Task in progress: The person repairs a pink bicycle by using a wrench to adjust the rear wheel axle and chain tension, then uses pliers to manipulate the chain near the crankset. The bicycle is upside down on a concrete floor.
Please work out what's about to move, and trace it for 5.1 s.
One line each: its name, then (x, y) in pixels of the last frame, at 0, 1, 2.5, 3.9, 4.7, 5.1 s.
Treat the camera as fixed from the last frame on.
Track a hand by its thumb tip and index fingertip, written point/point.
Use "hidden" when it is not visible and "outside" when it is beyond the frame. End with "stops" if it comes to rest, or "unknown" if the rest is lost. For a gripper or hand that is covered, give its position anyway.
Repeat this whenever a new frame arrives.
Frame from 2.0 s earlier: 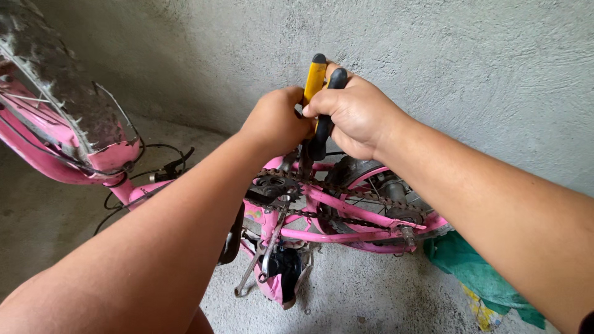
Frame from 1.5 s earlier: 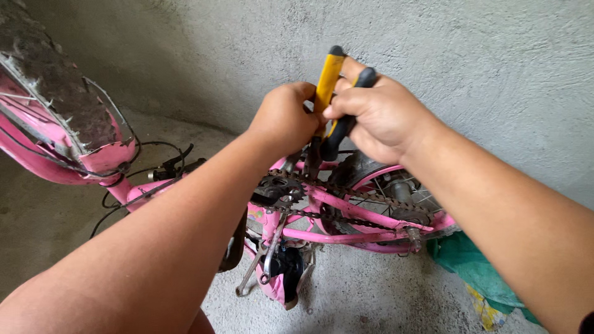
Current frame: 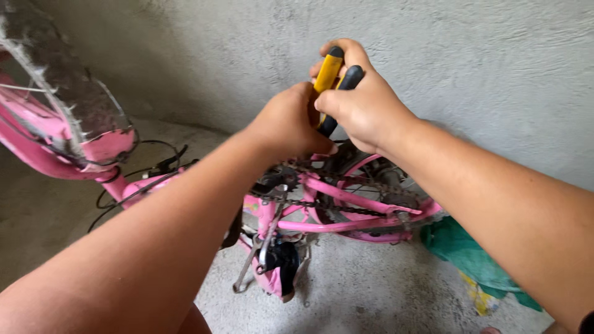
yellow and black pliers: (329, 104) (323, 115) (341, 127) (321, 115) (295, 100) (302, 100)
left hand: (331, 153)/(317, 110) (314, 115)/(311, 98) (330, 108)/(338, 100) (316, 105)/(315, 90) (278, 85)/(266, 68) (285, 88)/(280, 65)
right hand: (323, 103)/(324, 52) (329, 105)/(327, 46) (357, 127)/(368, 54) (326, 95)/(321, 44) (286, 67)/(275, 40) (302, 68)/(288, 45)

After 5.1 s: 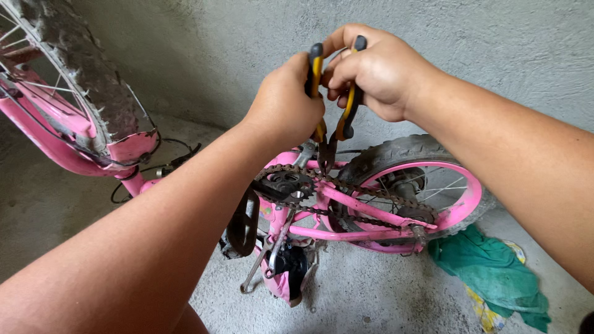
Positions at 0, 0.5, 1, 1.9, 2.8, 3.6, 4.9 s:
yellow and black pliers: (331, 109) (385, 139) (394, 194) (362, 174) (383, 97) (355, 134) (339, 127)
black bicycle pedal and crank: (242, 223) (242, 223) (240, 227) (230, 233) (238, 244) stops
left hand: (316, 96)/(313, 74) (373, 149)/(380, 120) (266, 213)/(244, 191) (253, 208)/(247, 198) (366, 131)/(350, 102) (333, 126)/(335, 123) (327, 119)/(330, 114)
right hand: (335, 79)/(323, 55) (393, 133)/(390, 139) (413, 204)/(406, 201) (372, 162)/(366, 159) (429, 70)/(424, 86) (376, 126)/(391, 137) (336, 116)/(354, 134)

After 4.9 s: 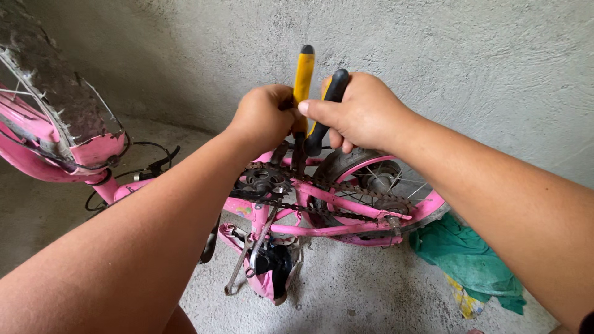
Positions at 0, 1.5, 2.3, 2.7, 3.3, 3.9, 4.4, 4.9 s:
yellow and black pliers: (310, 119) (329, 122) (325, 109) (323, 108) (324, 114) (329, 114) (348, 157) (323, 113)
left hand: (300, 112)/(302, 107) (315, 117)/(315, 112) (334, 151)/(307, 111) (337, 149)/(313, 105) (330, 151)/(314, 113) (337, 158)/(320, 115) (294, 95)/(283, 65) (322, 155)/(309, 130)
right hand: (304, 107)/(324, 124) (333, 118)/(353, 133) (329, 102)/(346, 101) (324, 93)/(315, 60) (332, 101)/(320, 71) (335, 104)/(330, 84) (363, 160)/(373, 122) (327, 104)/(328, 61)

